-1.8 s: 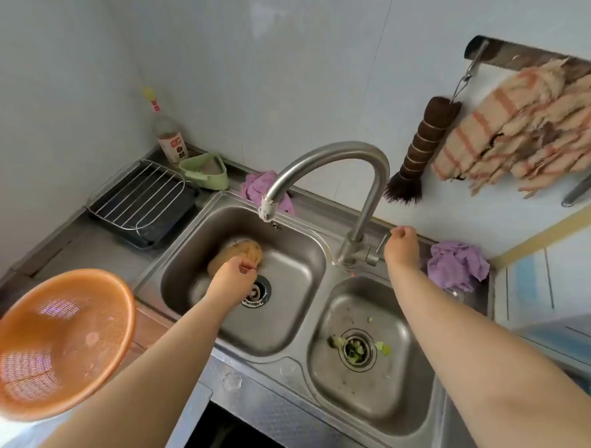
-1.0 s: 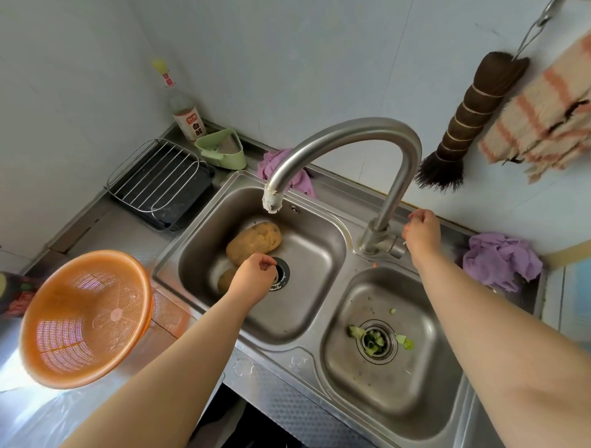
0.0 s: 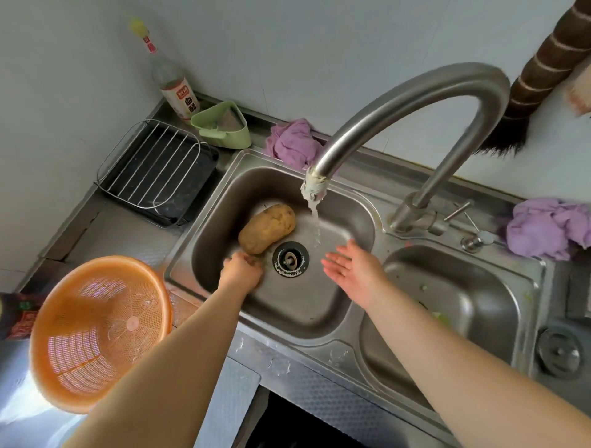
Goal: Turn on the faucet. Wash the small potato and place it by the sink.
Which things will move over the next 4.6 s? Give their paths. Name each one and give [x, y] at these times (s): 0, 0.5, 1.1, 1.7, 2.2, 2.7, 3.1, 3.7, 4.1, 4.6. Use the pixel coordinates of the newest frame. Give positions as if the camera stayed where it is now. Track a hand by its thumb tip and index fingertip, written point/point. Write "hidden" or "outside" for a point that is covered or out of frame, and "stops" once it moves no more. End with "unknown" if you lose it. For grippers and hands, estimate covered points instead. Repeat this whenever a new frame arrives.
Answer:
small round potato: [249, 260] [244, 252] [291, 209] [297, 206] [265, 204] [239, 208] [215, 263] [236, 251] [256, 248] [246, 248]
curved steel faucet spout: [448, 80] [448, 80] [448, 80] [448, 80] [448, 80] [446, 84] [456, 100] [448, 92] stops
left hand: [260, 262]/[248, 257] [254, 266]/[243, 260] [325, 254]/[311, 227] [316, 234]/[304, 218] [301, 229]/[290, 213] [292, 219]/[284, 202] [297, 233]/[293, 213] [279, 208]/[289, 208] [292, 212]/[294, 210] [295, 217]/[294, 209]
right hand: [346, 241]/[333, 249] [330, 269]/[325, 275] [308, 232]/[319, 222] [325, 217]/[316, 215] [301, 217]/[299, 207] [317, 196]/[305, 154] [333, 205]/[315, 172] [298, 224]/[297, 204] [320, 213]/[313, 204] [320, 215]/[309, 204]

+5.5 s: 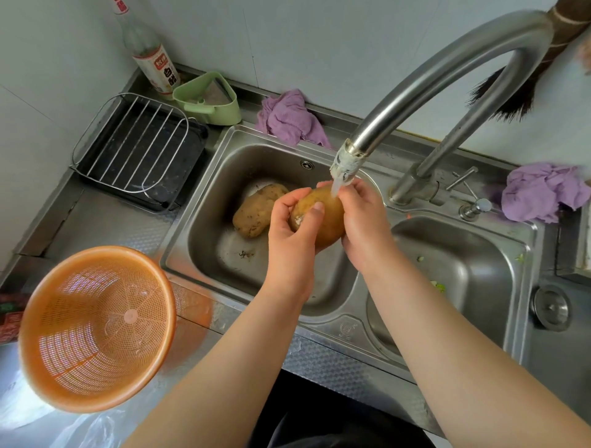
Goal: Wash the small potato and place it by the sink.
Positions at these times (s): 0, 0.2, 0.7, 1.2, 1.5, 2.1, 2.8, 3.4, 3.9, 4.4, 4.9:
small round potato: [320, 216] [310, 217] [316, 213] [321, 202] [314, 203] [326, 203] [316, 206] [314, 212] [315, 205] [327, 206] [332, 202]
left hand: [317, 206]/[310, 194] [305, 204]/[294, 189] [294, 197]/[305, 195] [295, 192]/[303, 186] [300, 190]/[301, 176] [319, 199]/[317, 182] [299, 187]/[297, 184] [288, 197]/[294, 197] [283, 193]/[293, 186] [334, 203]/[321, 174] [331, 202]/[322, 173]
right hand: [331, 185]/[326, 182] [314, 191]/[315, 179] [307, 212]/[309, 187] [314, 197]/[316, 177] [319, 187]/[312, 173] [331, 184]/[320, 177] [323, 199]/[320, 176] [307, 214]/[302, 185] [304, 205]/[310, 184] [341, 174]/[322, 184] [342, 178]/[332, 174]

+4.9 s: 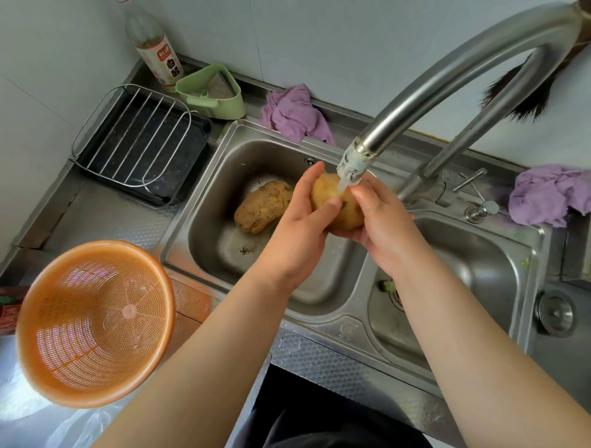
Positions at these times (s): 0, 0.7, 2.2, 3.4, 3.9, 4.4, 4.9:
left hand: [336, 202]/[328, 172] [335, 196]/[322, 171] [322, 174]/[327, 176] [348, 205]/[329, 172] [308, 184]/[323, 169] [338, 177]/[334, 168] [346, 189]/[341, 167]
right hand: [348, 178]/[338, 173] [347, 180]/[334, 183] [338, 181]/[329, 186] [374, 176]/[357, 191] [343, 183]/[344, 181] [356, 183]/[334, 216] [362, 180]/[331, 211]

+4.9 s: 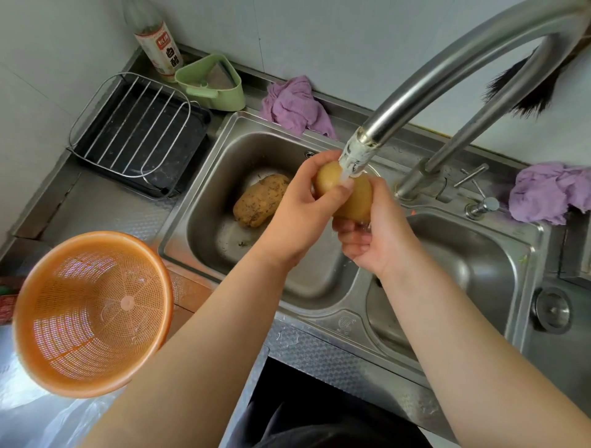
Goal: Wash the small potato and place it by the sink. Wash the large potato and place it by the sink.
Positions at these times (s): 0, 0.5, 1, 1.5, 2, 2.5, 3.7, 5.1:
small round potato: [344, 192] [338, 190] [349, 196] [338, 202] [337, 196] [341, 190] [197, 325] hidden
large oblong potato: [260, 200] [260, 200] [260, 200] [260, 200] [260, 200] [260, 200] [260, 200] [306, 240]
left hand: [347, 182]/[343, 159] [314, 166]/[331, 158] [339, 194]/[341, 167] [333, 171]/[324, 172] [316, 181]/[329, 182] [346, 189]/[330, 175] [226, 222]/[226, 216] [324, 253]/[299, 238]
right hand: [363, 173]/[332, 204] [348, 187]/[346, 177] [383, 173]/[360, 222] [370, 182]/[316, 213] [335, 218]/[345, 163] [350, 173]/[358, 161] [227, 329]/[240, 276] [324, 204]/[324, 189]

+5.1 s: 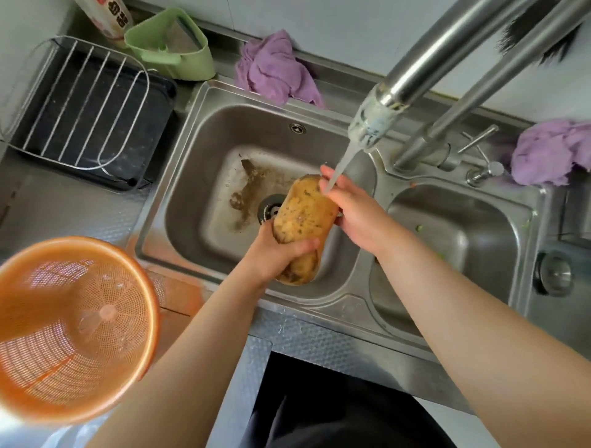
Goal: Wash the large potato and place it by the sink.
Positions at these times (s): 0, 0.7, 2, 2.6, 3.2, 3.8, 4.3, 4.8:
large oblong potato: [304, 227] [309, 226] [300, 208] [295, 199] [303, 194] [301, 199] [309, 194] [309, 196]
left hand: [326, 240]/[294, 223] [335, 247]/[279, 216] [320, 250]/[265, 182] [307, 243]/[264, 166] [317, 239]/[266, 161] [310, 243]/[270, 166] [315, 241]/[282, 160] [319, 240]/[283, 162]
right hand: [320, 183]/[318, 166] [321, 180]/[321, 169] [337, 159]/[334, 165] [323, 167]/[312, 158] [333, 152]/[324, 147] [316, 175]/[318, 163] [318, 178]/[332, 156] [309, 164]/[324, 154]

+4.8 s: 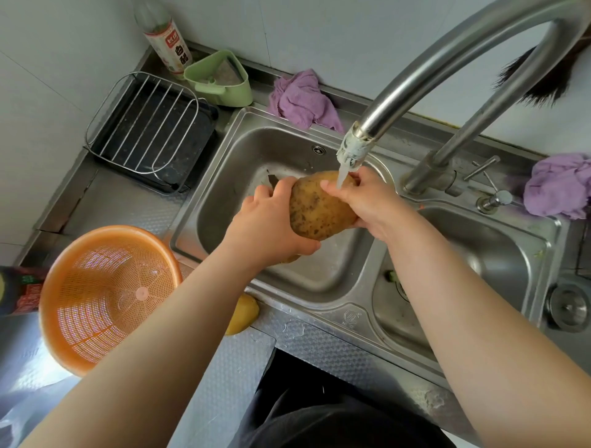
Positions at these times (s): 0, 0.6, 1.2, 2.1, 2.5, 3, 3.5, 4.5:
large oblong potato: [317, 208] [301, 202] [294, 203] [291, 200] [286, 200] [278, 203] [283, 200] [284, 205]
left hand: [319, 244]/[295, 177] [293, 179]/[269, 178] [282, 183]/[259, 174] [282, 185]/[256, 170] [275, 187]/[250, 171] [262, 195]/[244, 176] [267, 197]/[248, 178] [268, 200]/[249, 183]
right hand: [316, 180]/[333, 173] [335, 170]/[335, 167] [321, 190]/[327, 176] [329, 178]/[324, 171] [329, 177]/[321, 170] [320, 175]/[311, 168] [324, 166]/[315, 157] [316, 185]/[319, 166]

